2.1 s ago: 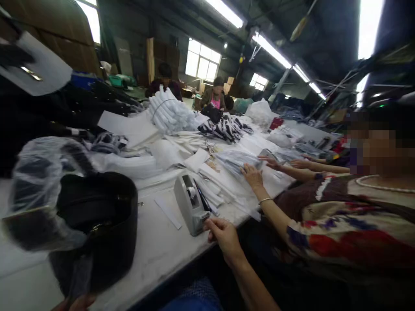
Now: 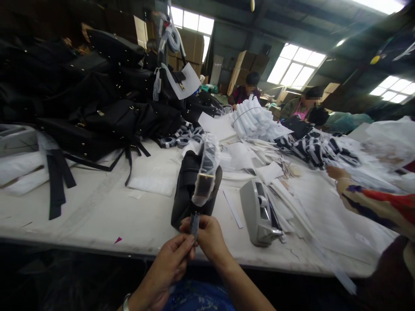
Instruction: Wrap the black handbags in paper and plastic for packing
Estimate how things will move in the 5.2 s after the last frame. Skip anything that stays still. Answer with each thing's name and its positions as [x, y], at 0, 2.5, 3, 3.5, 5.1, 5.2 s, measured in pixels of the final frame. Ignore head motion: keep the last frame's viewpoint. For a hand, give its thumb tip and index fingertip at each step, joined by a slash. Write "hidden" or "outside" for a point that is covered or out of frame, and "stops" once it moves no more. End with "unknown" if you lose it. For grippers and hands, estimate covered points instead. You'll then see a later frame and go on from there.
black handbag with plastic-wrapped handle: [196, 192] [202, 183] [196, 189] [191, 197] [182, 207] [182, 207]
left hand: [194, 234]/[192, 252] [194, 171]/[209, 170] unknown
right hand: [184, 223]/[182, 226] [219, 200]/[214, 200] unknown

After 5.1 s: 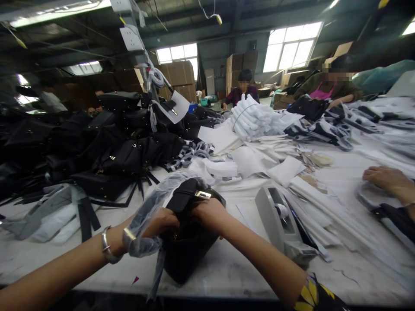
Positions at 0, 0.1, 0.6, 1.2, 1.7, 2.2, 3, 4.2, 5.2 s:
black handbag with plastic-wrapped handle: [190, 235] [190, 235] [190, 237] [190, 231] [191, 231] [193, 226] [191, 230] [195, 225] [196, 224]
right hand: [194, 217]/[189, 217] [195, 215]/[191, 217] [194, 211]/[190, 215] [229, 198]/[225, 191] [223, 201]/[218, 194] [212, 225]/[202, 203] [196, 208]/[192, 200] [194, 257]/[193, 237] [198, 251]/[196, 235]

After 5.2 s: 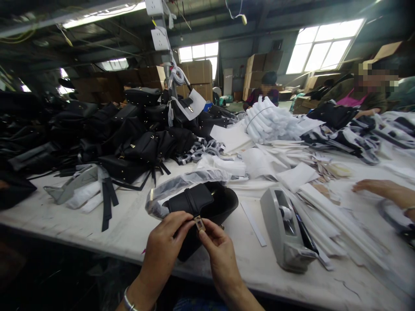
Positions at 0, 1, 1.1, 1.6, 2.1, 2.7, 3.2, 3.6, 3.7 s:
left hand: [191, 222]/[191, 218] [195, 223]/[194, 226] [197, 225]/[196, 227] [189, 226]/[190, 222] [193, 225]/[191, 229] [196, 229]/[194, 227] [197, 228]/[192, 230] [196, 230]/[198, 234] [195, 231]/[197, 233]
right hand: [201, 231]/[200, 220] [201, 234]/[200, 223] [201, 234]/[199, 222] [198, 235]/[197, 224] [198, 236]/[197, 226] [196, 239]/[195, 228] [198, 239]/[196, 228] [202, 238]/[198, 229] [203, 236]/[198, 229]

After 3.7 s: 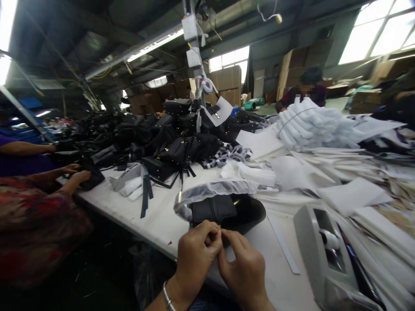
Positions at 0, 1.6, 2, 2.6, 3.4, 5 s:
black handbag with plastic-wrapped handle: [226, 216] [202, 220] [213, 219] [207, 220] [228, 255] [228, 239]
left hand: [215, 234]/[217, 237] [197, 279]/[208, 260] [166, 253]/[176, 264] [164, 270]/[165, 253] [210, 294]/[224, 258] [220, 262]/[235, 258]

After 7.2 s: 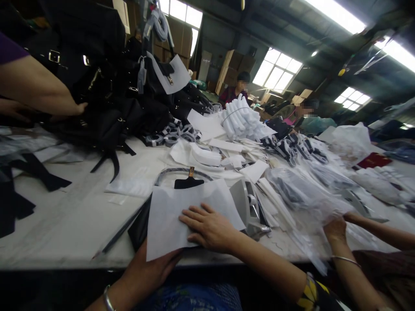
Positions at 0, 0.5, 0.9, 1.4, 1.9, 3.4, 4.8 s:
left hand: [176, 256]/[184, 243] [174, 268]/[185, 252] [189, 237]/[196, 213] [179, 240]/[190, 218] [177, 242]/[187, 220] [177, 239]/[187, 221] unknown
right hand: [189, 240]/[181, 217] [187, 240]/[180, 218] [188, 237]/[184, 212] [198, 232]/[191, 213] [197, 232]/[190, 223] [197, 238]/[191, 220] unknown

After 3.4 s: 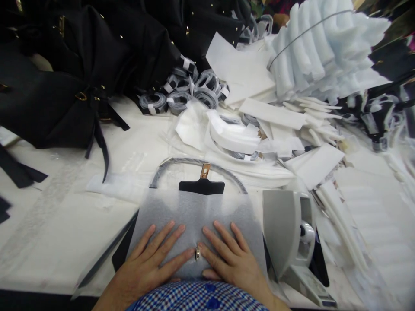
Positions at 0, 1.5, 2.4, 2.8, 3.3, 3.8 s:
white wrapping paper sheet: [198, 232] hidden [182, 225] [195, 255] stops

